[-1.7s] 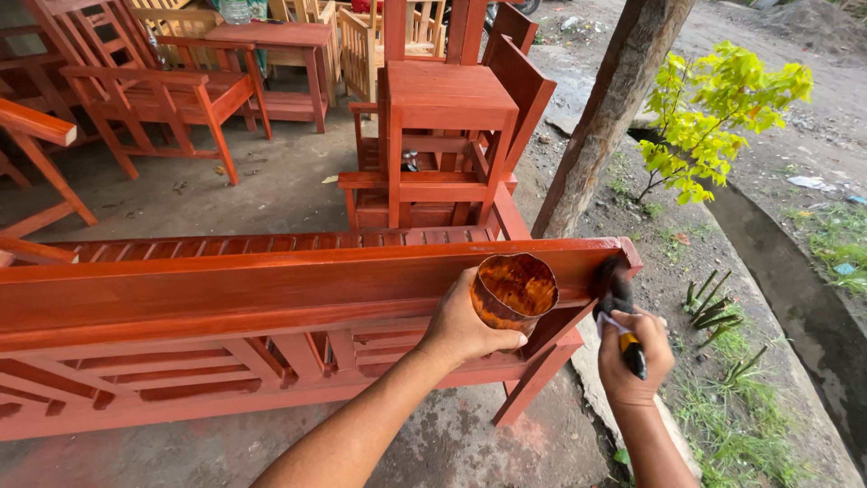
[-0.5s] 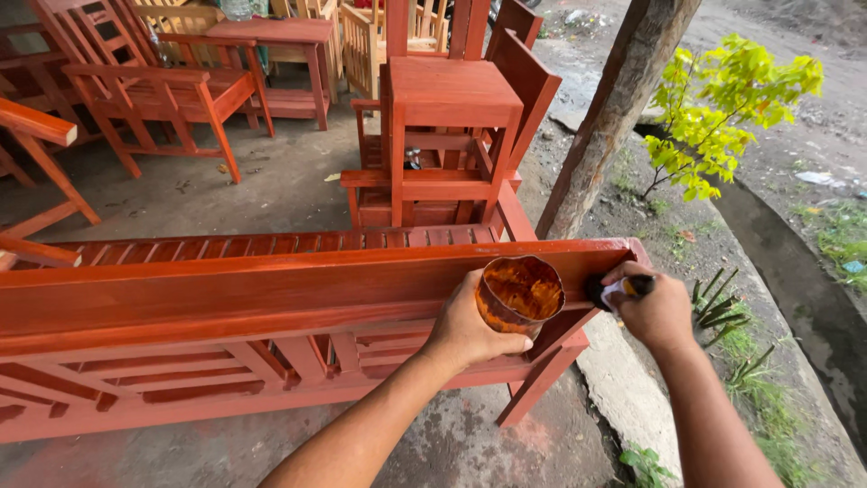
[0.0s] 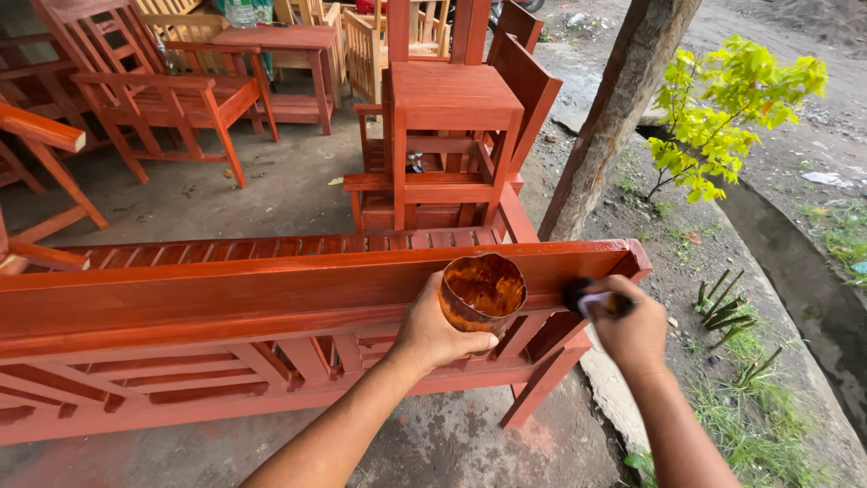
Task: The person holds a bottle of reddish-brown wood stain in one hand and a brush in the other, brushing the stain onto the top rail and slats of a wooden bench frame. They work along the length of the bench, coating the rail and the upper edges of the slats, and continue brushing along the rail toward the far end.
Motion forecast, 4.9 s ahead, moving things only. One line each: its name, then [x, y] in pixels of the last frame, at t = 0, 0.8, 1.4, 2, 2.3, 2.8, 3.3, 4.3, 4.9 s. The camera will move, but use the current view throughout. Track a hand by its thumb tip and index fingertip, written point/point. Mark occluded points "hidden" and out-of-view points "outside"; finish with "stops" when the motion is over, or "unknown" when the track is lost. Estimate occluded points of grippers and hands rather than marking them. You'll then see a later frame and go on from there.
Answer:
cut plastic bottle of wood stain: [482, 293] [513, 294] [442, 310] [200, 332] [121, 351] [199, 352] [347, 364] [423, 380] [377, 397]
black and yellow paintbrush: [596, 301] [658, 258] [596, 305] [347, 316] [231, 344] [376, 359] [571, 357] [602, 375] [449, 367]
left hand: [493, 338]/[466, 272] [525, 344]/[493, 274] [467, 352]/[423, 290] [239, 363]/[179, 324] [170, 378]/[98, 342] [244, 374]/[186, 344] [383, 387]/[335, 353] [436, 411]/[410, 358] [390, 423]/[361, 379]
right hand: [589, 301]/[594, 288] [649, 271]/[644, 254] [588, 303]/[590, 293] [344, 318]/[342, 306] [232, 344]/[222, 330] [373, 371]/[375, 360] [566, 356]/[575, 358] [590, 369]/[598, 376] [440, 359]/[445, 370]

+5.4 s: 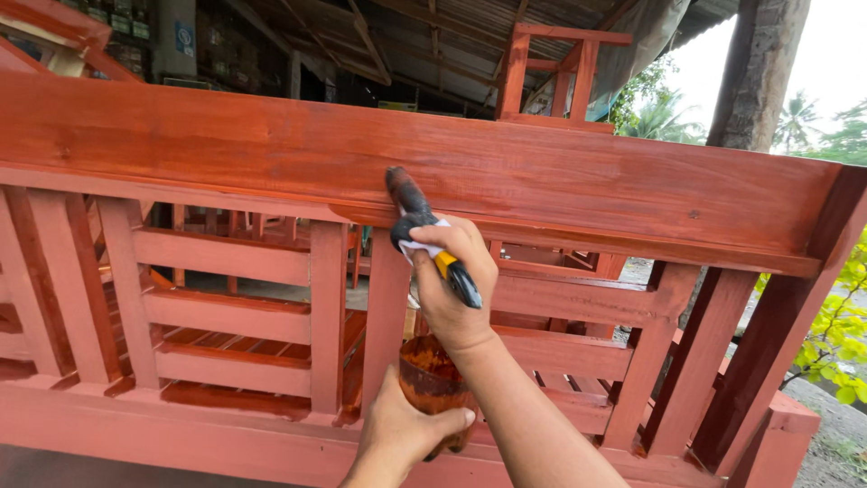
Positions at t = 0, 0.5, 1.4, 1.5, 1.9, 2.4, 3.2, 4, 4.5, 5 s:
cut plastic bottle of wood stain: [435, 381] [478, 353] [399, 340] [396, 342] [444, 322] [522, 301] [573, 306] [400, 283] [311, 293] [341, 293]
black and yellow paintbrush: [427, 237] [757, 289] [433, 272] [403, 260] [568, 278] [787, 310] [813, 324] [499, 296] [389, 279] [467, 305]
left hand: [471, 410]/[422, 364] [506, 379]/[455, 336] [439, 365]/[385, 323] [440, 367]/[381, 326] [469, 354]/[423, 314] [549, 332]/[495, 289] [603, 342]/[545, 290] [428, 313]/[376, 268] [348, 317]/[287, 283] [372, 317]/[322, 282]
right hand: [414, 248]/[420, 235] [738, 288]/[755, 295] [414, 278]/[423, 269] [396, 271]/[400, 256] [558, 280]/[569, 276] [771, 301]/[789, 307] [791, 313]/[807, 317] [484, 302]/[490, 295] [380, 291]/[381, 279] [471, 328]/[463, 323]

